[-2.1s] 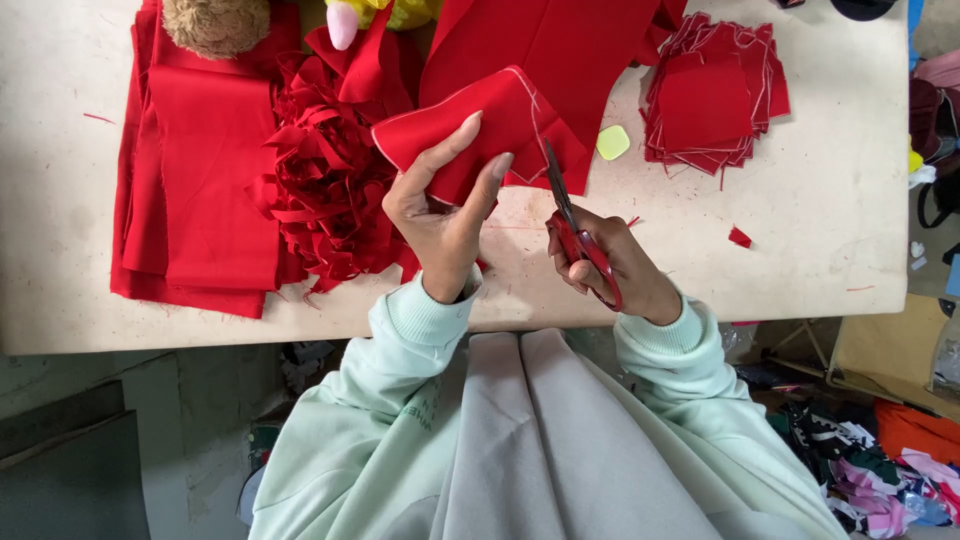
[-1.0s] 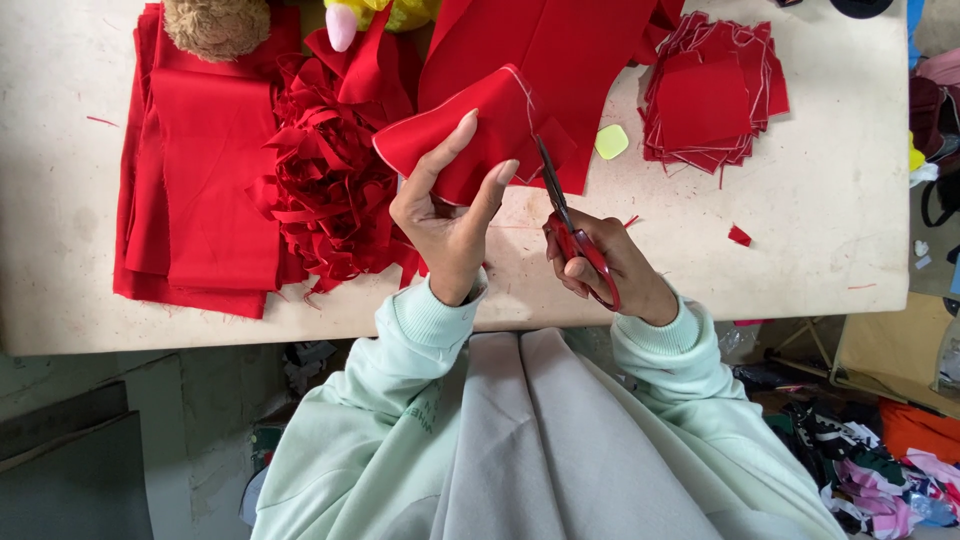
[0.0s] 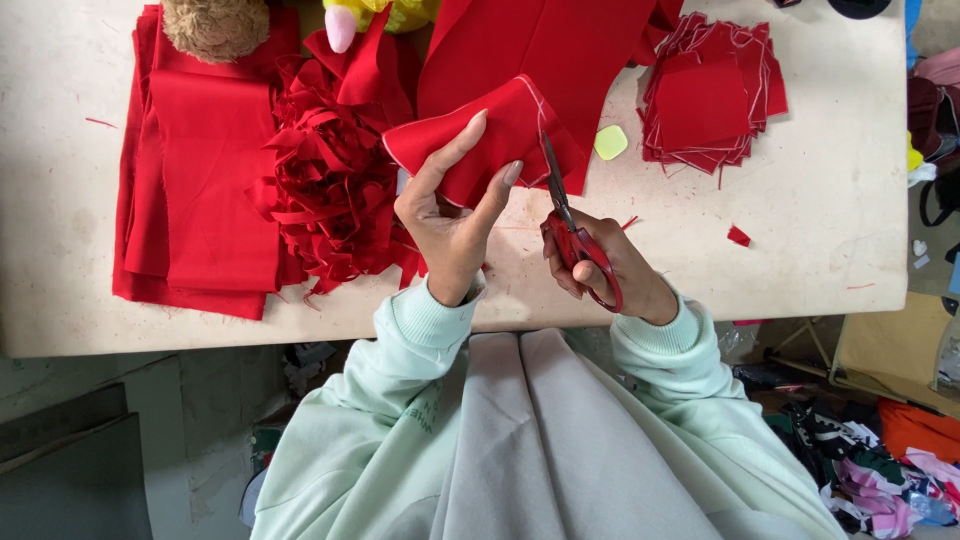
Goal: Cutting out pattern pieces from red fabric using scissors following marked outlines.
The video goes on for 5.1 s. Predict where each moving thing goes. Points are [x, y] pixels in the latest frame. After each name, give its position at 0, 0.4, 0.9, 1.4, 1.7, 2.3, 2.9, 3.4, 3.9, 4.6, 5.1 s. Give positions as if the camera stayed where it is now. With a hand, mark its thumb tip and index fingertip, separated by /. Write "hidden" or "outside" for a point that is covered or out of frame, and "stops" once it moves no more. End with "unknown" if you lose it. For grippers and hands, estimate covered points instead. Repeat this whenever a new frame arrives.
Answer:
red-handled scissors: [566, 219] [566, 218] [565, 215] [570, 213] [567, 213] [572, 207] stops
left hand: [521, 166]/[475, 118] [521, 164]/[471, 117] [529, 167]/[482, 116] [528, 172]/[483, 119] [525, 169]/[477, 118] [526, 172]/[492, 130] [531, 172]/[495, 130] [529, 172]/[490, 127] [533, 175]/[491, 129] [535, 184]/[485, 129] [523, 180]/[483, 135]
right hand: [574, 274]/[546, 256] [568, 267]/[546, 259] [575, 273]/[541, 254] [572, 263]/[546, 253] [570, 263]/[544, 256] [576, 261]/[548, 251] [579, 266]/[546, 252] [575, 257]/[546, 250] [575, 262]/[548, 252] [579, 260]/[547, 257] [574, 251]/[548, 255]

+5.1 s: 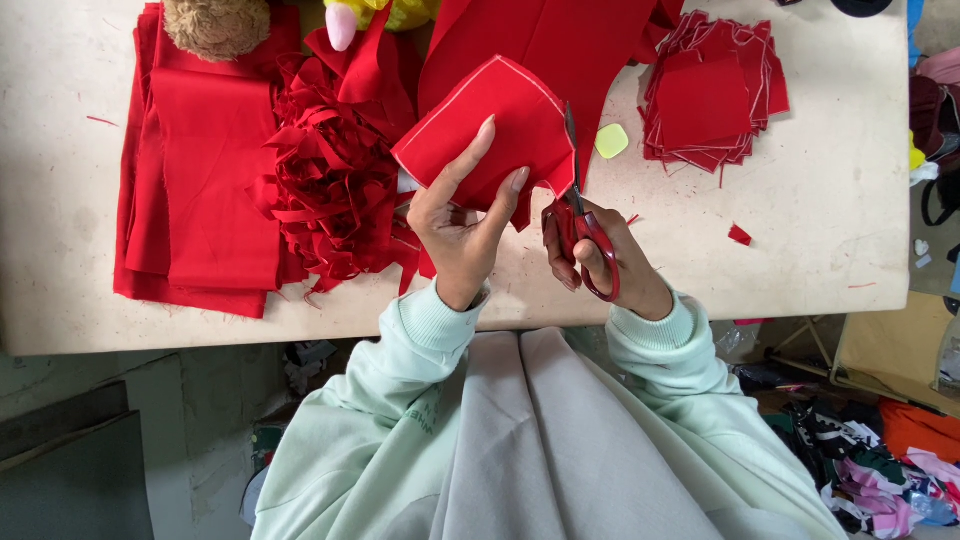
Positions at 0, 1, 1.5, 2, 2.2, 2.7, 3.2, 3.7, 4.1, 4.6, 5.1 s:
red-handled scissors: [576, 201] [581, 200] [585, 197] [590, 204] [592, 203] [592, 203] [592, 201] stops
red fabric piece with chalk outline: [489, 137] [493, 133] [490, 131] [486, 122] [487, 121] [493, 123] [494, 124] [495, 124] [499, 126] [499, 126] [511, 135]
left hand: [524, 180]/[484, 135] [533, 187]/[488, 136] [527, 185]/[485, 132] [517, 181]/[483, 118] [515, 182]/[481, 121] [522, 187]/[491, 121] [522, 187]/[490, 123] [522, 187]/[491, 121] [526, 193]/[494, 125] [525, 192]/[497, 124] [537, 203]/[512, 132]
right hand: [575, 250]/[549, 254] [585, 251]/[548, 250] [584, 249]/[558, 248] [594, 254]/[576, 245] [594, 254]/[580, 248] [600, 260]/[569, 244] [601, 258]/[569, 244] [595, 249]/[575, 245] [601, 251]/[568, 245] [592, 250]/[576, 247] [601, 250]/[575, 241]

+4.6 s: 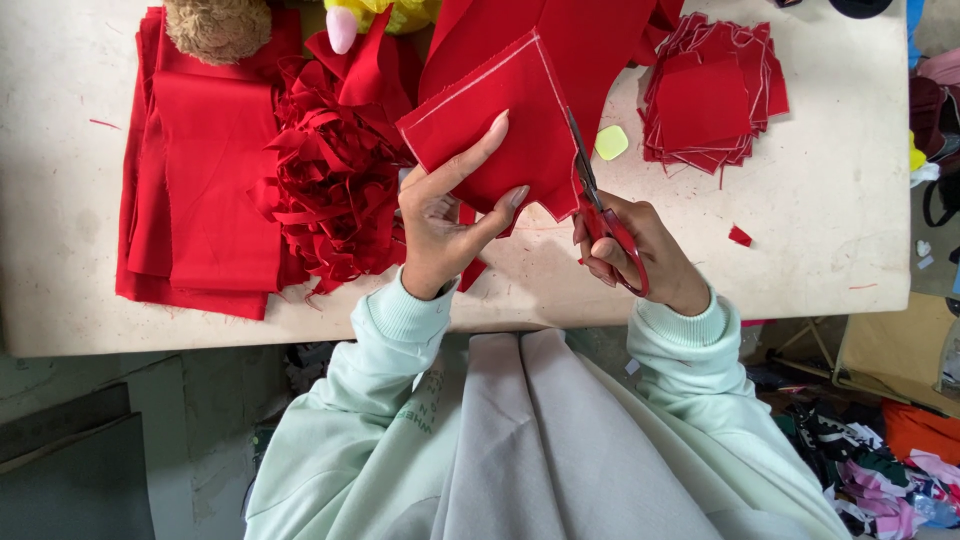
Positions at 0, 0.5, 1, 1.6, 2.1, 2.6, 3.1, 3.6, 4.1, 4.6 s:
red-handled scissors: [594, 198] [595, 194] [598, 198] [599, 192] [600, 194] [604, 189] [605, 187] [607, 186] stops
red fabric piece with chalk outline: [499, 127] [512, 136] [505, 132] [519, 147] [515, 143] [527, 154] [523, 150] [529, 156] [527, 154] [536, 162]
left hand: [526, 193]/[497, 125] [538, 204]/[513, 133] [532, 197]/[506, 127] [546, 208]/[527, 135] [544, 205]/[525, 131] [553, 212]/[538, 136] [548, 211]/[529, 133] [553, 216]/[534, 136] [551, 214]/[532, 133] [557, 214]/[543, 130]
right hand: [593, 250]/[576, 248] [601, 250]/[576, 242] [595, 243]/[582, 245] [602, 246]/[576, 249] [593, 236]/[580, 246] [605, 242]/[574, 241] [603, 235]/[584, 248] [610, 240]/[577, 235] [601, 233]/[580, 243] [612, 229]/[576, 229]

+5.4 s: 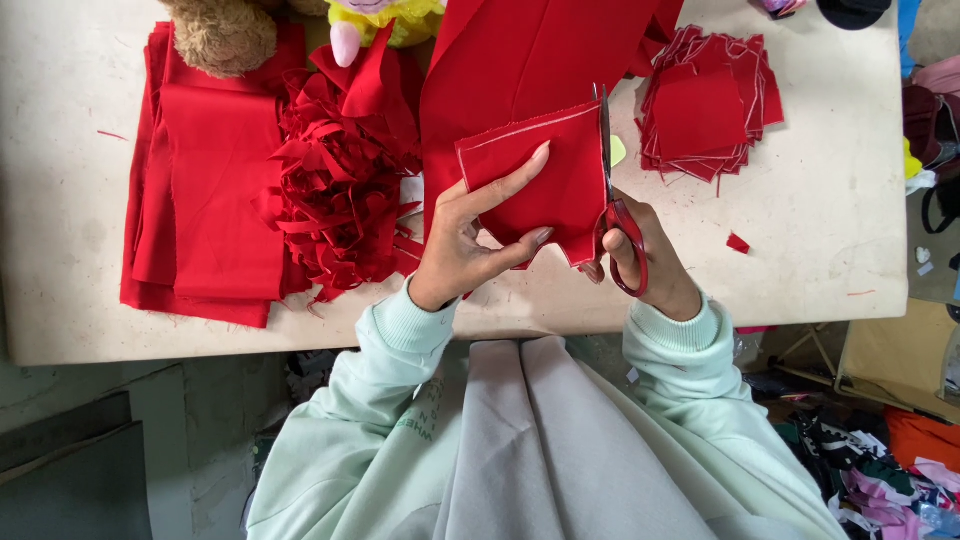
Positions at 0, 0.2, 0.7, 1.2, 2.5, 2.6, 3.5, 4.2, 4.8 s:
red-handled scissors: [609, 187] [609, 186] [611, 185] [628, 168] [675, 146] [662, 148] [542, 223] stops
red fabric piece with chalk outline: [538, 180] [538, 179] [540, 183] [526, 189] [534, 148] [527, 156] [437, 108] [452, 112] [455, 113]
left hand: [555, 229]/[546, 145] [557, 227]/[545, 143] [555, 231]/[547, 148] [538, 226]/[537, 158] [529, 235]/[428, 161] [520, 218]/[429, 149] [482, 156]/[419, 108] [502, 163]/[441, 112] [499, 159]/[442, 113]
right hand: [611, 236]/[576, 237] [607, 231]/[576, 240] [610, 233]/[576, 236] [623, 213]/[584, 218] [566, 155]/[606, 141] [555, 162]/[593, 144] [554, 295]/[520, 250] [545, 288]/[513, 249] [559, 286]/[512, 239]

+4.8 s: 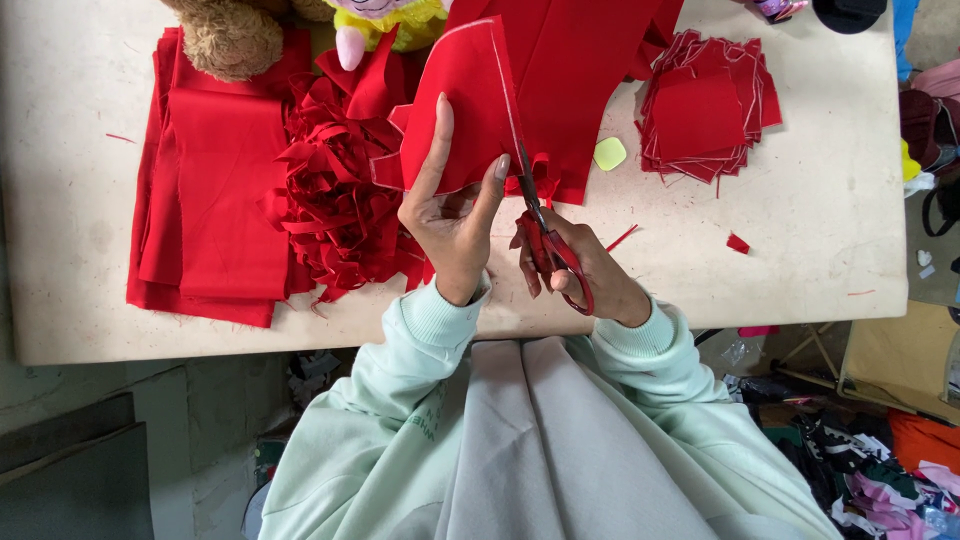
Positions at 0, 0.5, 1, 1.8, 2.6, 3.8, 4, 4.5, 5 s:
red-handled scissors: [540, 219] [538, 218] [538, 218] [536, 218] [543, 215] [549, 207] stops
red fabric piece with chalk outline: [458, 112] [457, 111] [455, 110] [446, 108] [461, 112] [473, 114] [473, 114] [487, 121] [483, 119]
left hand: [502, 158]/[446, 112] [501, 157]/[448, 112] [501, 156]/[445, 110] [492, 152]/[435, 109] [505, 159]/[450, 115] [520, 163]/[461, 112] [519, 162]/[461, 111] [530, 171]/[472, 121] [529, 169]/[469, 118]
right hand: [560, 283]/[514, 238] [562, 281]/[519, 249] [563, 281]/[517, 244] [555, 279]/[528, 260] [551, 271]/[527, 250] [550, 257]/[529, 243] [547, 255]/[532, 244] [562, 258]/[531, 233] [561, 268]/[528, 240]

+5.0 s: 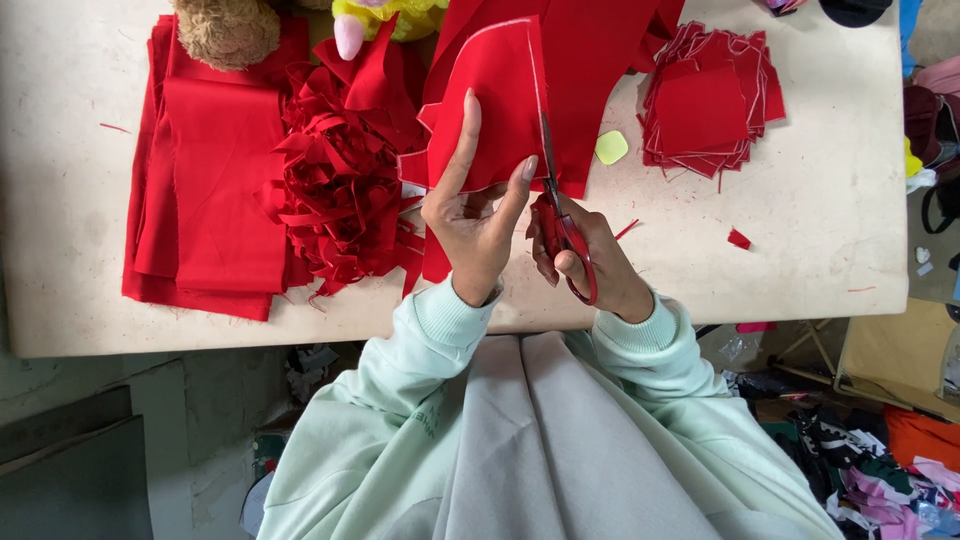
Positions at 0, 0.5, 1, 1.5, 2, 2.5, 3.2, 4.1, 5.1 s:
red-handled scissors: [555, 199] [555, 200] [560, 194] [561, 193] [567, 187] [569, 187] [575, 183] [579, 174] [587, 168]
red fabric piece with chalk outline: [485, 108] [481, 106] [493, 113] [491, 112] [501, 121] [502, 120] [509, 129] [517, 136] [527, 151]
left hand: [531, 160]/[471, 107] [532, 159]/[469, 106] [539, 166]/[482, 111] [539, 164]/[480, 111] [543, 172]/[491, 116] [547, 178]/[488, 117] [552, 185]/[502, 125] [560, 192]/[512, 128] [565, 203]/[525, 142]
right hand: [563, 261]/[529, 233] [551, 251]/[535, 239] [562, 248]/[538, 231] [558, 242]/[538, 232] [566, 238]/[533, 216] [559, 232]/[543, 237] [569, 228]/[543, 227] [572, 216]/[546, 223] [583, 203]/[556, 215]

